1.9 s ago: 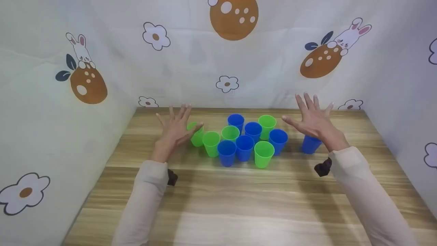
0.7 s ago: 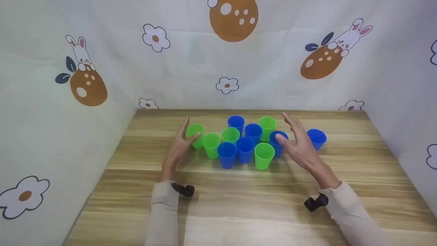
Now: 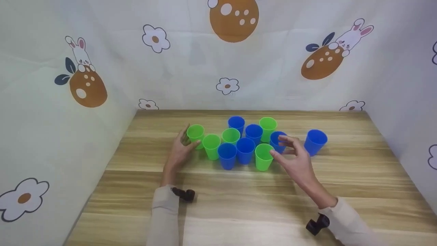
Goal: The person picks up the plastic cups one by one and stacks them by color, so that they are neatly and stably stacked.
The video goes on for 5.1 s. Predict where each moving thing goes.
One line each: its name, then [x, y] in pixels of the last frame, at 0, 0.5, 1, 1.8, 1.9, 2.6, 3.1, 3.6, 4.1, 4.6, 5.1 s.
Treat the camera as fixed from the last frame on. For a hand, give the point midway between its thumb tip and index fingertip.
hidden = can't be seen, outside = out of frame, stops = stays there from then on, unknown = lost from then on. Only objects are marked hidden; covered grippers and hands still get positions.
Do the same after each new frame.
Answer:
green plastic cup: [264, 156] [264, 156] [265, 156] [267, 154] [267, 153] [261, 134] [239, 127] [221, 125] [205, 120] [197, 122] [195, 127]
right hand: [273, 146] [269, 154] [265, 154] [263, 151] [264, 150] [258, 129] [237, 121] [217, 121] [200, 116] [194, 117] [192, 122]

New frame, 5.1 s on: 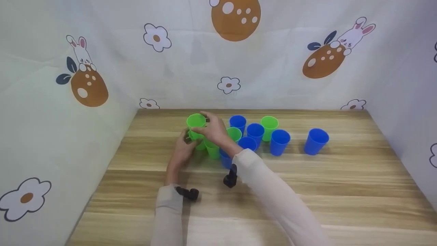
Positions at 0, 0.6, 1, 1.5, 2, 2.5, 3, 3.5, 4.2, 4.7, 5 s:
green plastic cup: [269, 127] [269, 127] [269, 127] [269, 127] [269, 127] [269, 127] [269, 128] [271, 125] [270, 111] [253, 101] [242, 102]
right hand: [194, 122] [202, 122] [219, 119] [251, 116] [266, 119] [268, 121] [266, 123] [268, 120] [265, 106] [251, 96] [239, 97]

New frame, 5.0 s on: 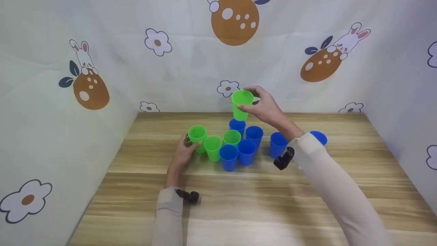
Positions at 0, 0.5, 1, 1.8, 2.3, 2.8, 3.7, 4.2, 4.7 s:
green plastic cup: [242, 105] [224, 109] [206, 116] [197, 128] [197, 132] stops
right hand: [238, 99] [219, 103] [203, 110] [194, 121] [203, 124] [223, 127] [230, 134] [228, 136] [228, 138]

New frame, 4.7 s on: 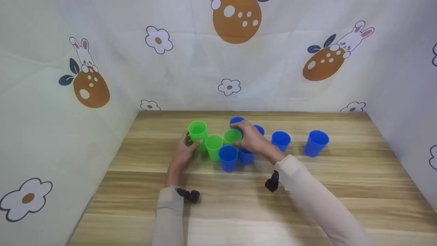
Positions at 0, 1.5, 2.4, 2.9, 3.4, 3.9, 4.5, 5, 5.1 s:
green plastic cup: [232, 138] [231, 136] [217, 116] [199, 114] [197, 124] stops
right hand: [229, 137] [227, 134] [212, 112] [195, 110] [192, 119] [199, 121] [211, 129] [209, 137] [209, 138]

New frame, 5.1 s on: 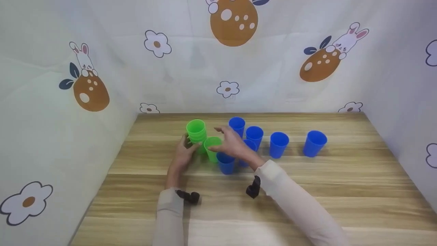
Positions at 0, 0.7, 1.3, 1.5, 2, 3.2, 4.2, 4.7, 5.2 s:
green plastic cup: [212, 149] [212, 148] [219, 120] [216, 112] [206, 111] [195, 125] stops
right hand: [209, 139] [209, 144] [215, 116] [213, 108] [200, 106] [202, 121] [274, 117] [306, 119] [314, 133]

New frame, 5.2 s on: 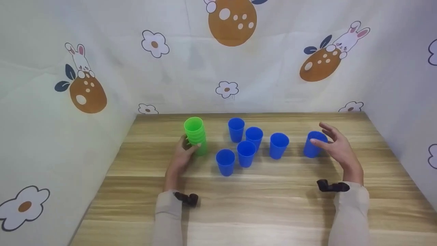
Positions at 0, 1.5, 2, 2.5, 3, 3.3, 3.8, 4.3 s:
blue plastic cup: [226, 163] [226, 163] [226, 163] [225, 161] [226, 155] [224, 149] [230, 135] [242, 122]
left hand: [192, 140] [214, 139] [223, 153] [222, 159] [224, 151] [221, 145] [228, 131] [241, 117]
right hand: [315, 133] [311, 138] [311, 138] [310, 138] [306, 139] stops

